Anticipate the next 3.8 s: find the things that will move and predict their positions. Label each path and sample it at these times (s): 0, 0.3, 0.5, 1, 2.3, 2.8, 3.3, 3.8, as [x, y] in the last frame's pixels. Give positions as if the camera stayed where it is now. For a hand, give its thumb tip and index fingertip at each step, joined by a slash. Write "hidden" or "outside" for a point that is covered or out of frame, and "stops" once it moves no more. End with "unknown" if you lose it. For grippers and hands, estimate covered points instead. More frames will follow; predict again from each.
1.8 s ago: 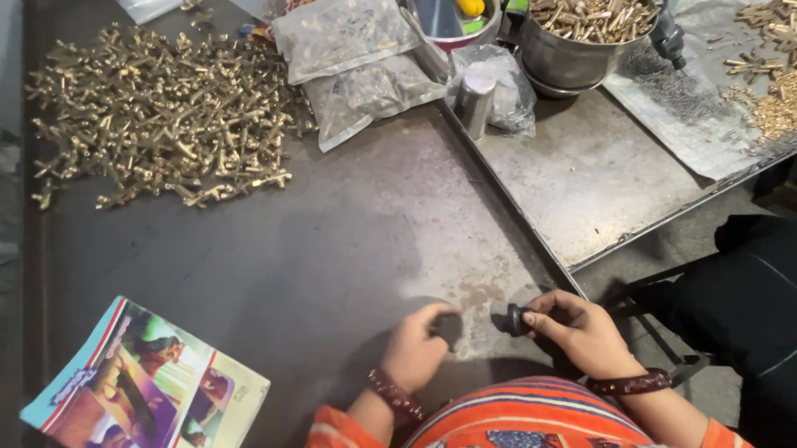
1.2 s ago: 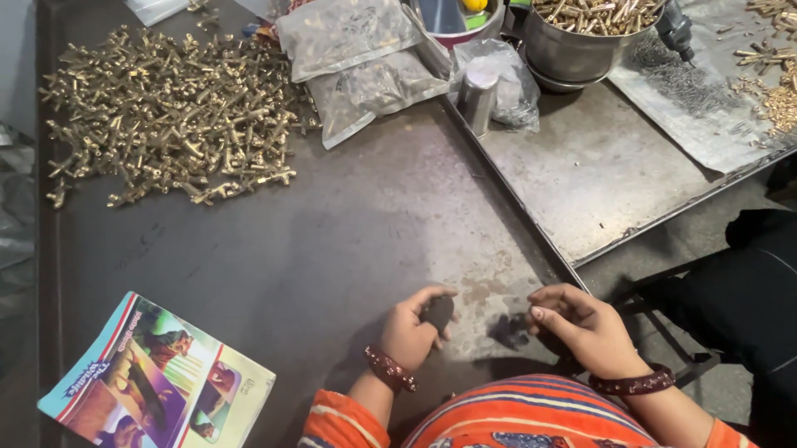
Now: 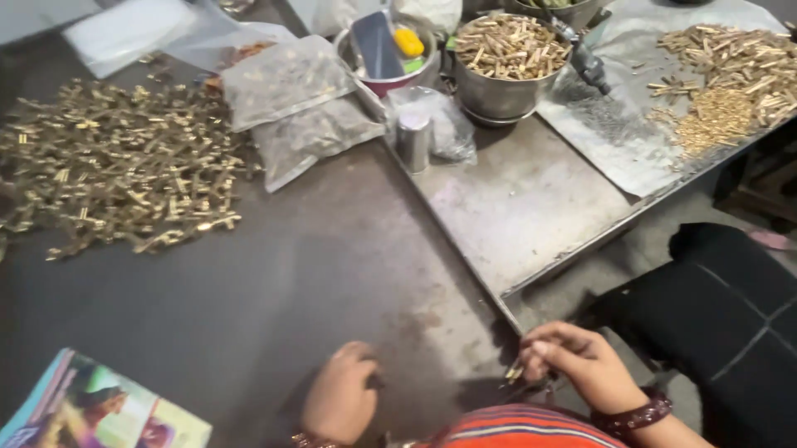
left hand: [366, 384]/[378, 369] [437, 316]/[449, 285] [488, 283]/[477, 239] [483, 265]/[455, 215] [486, 203]/[452, 164] [454, 225]/[421, 181] [461, 227]/[443, 171] [468, 221]/[450, 165]
right hand: [542, 346]/[528, 343] [638, 323]/[624, 324] [673, 321]/[663, 320] [683, 314]/[688, 292] [679, 372]/[681, 336] [686, 367]/[689, 336] [696, 371]/[691, 333] [686, 351]/[693, 336]

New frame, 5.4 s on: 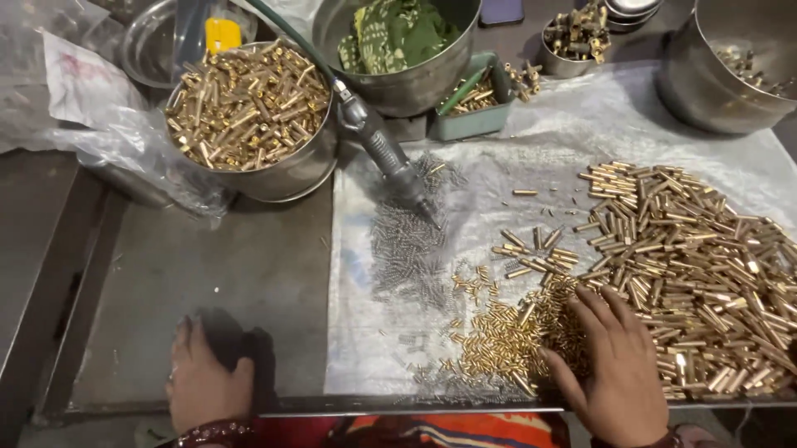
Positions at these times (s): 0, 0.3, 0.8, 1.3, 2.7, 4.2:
left hand: [240, 358]/[192, 316] [244, 359]/[197, 314] [264, 386]/[255, 340] [255, 314]/[251, 289] outside outside
right hand: [546, 352]/[578, 296] [532, 345]/[550, 290] unknown

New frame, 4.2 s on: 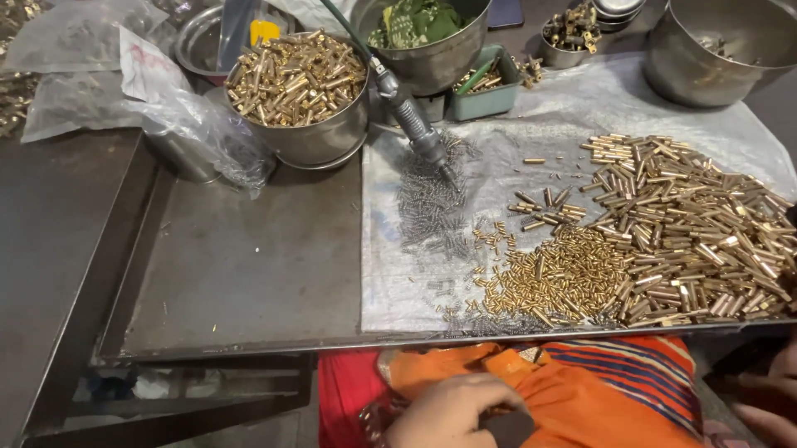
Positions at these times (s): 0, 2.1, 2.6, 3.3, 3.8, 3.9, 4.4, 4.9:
large steel bowl: [715, 50] [715, 50] [715, 50] [715, 50] [747, 80] [753, 88] [671, 93] [617, 119]
batch of dark brass valve bodies: [722, 50] [722, 50] [722, 50] [752, 77] [760, 85] [756, 90] [670, 94] hidden
left hand: [503, 436]/[518, 407] [298, 298]/[311, 276] [502, 221]/[507, 213] [452, 146]/[463, 115] [514, 160]/[525, 152] [541, 155]/[551, 146] [543, 124]/[553, 117] [503, 109]/[541, 108]

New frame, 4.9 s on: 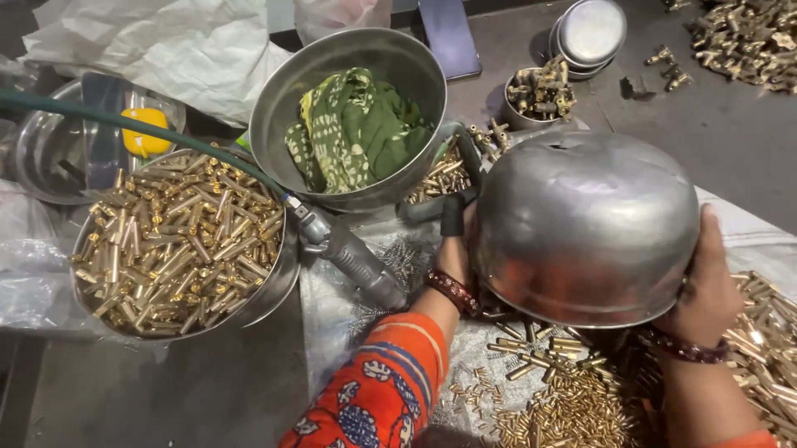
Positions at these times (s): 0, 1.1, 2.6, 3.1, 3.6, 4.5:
large steel bowl: [585, 228] hidden hidden hidden outside outside
left hand: [449, 200]/[497, 193] [645, 144]/[635, 166] [639, 121]/[630, 149] [633, 95]/[670, 94] [590, 179]/[600, 176] outside

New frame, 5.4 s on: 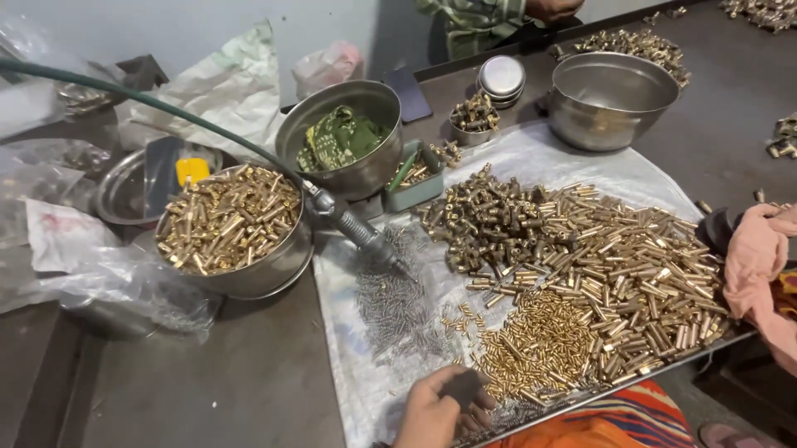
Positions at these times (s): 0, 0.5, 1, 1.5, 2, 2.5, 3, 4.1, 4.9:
brass valve body: hidden hidden hidden hidden [441, 296] [456, 321] [451, 311] [456, 309] [437, 315]
left hand: [463, 390]/[482, 378] [399, 376]/[415, 374] [307, 267]/[323, 249] [415, 307]/[423, 285] [451, 313]/[456, 300] [458, 336]/[462, 311] [458, 327]/[462, 308] [460, 328]/[465, 315] [427, 287]/[448, 313]

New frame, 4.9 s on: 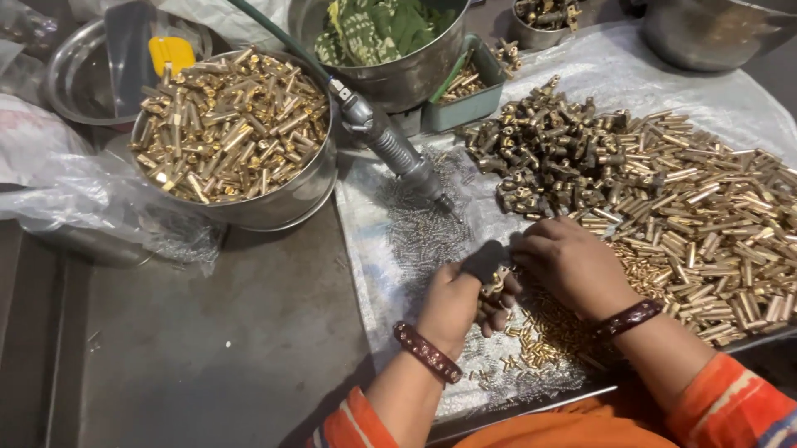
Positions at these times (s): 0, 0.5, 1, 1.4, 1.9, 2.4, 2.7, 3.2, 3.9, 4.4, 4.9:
brass valve body: [494, 286] [488, 280] [491, 278] [494, 284] [509, 298] [528, 316] [512, 304] [489, 286] hidden hidden [482, 263]
left hand: [484, 251]/[507, 285] [471, 261]/[497, 282] [476, 265]/[493, 277] [482, 260]/[501, 279] [511, 299]/[516, 273] [520, 261]/[562, 282] [506, 287]/[520, 284] [483, 256]/[505, 292] [500, 267]/[514, 286] [494, 275]/[510, 268] [499, 288]/[493, 252]
right hand: [526, 262]/[517, 245] [521, 282]/[508, 264] [511, 291]/[509, 265] [514, 291]/[511, 269] [567, 252]/[561, 231] [536, 290]/[525, 299] [557, 266]/[546, 254] [548, 274]/[535, 259] [526, 292]/[528, 274] [536, 218]/[543, 194] [522, 235]/[522, 216]

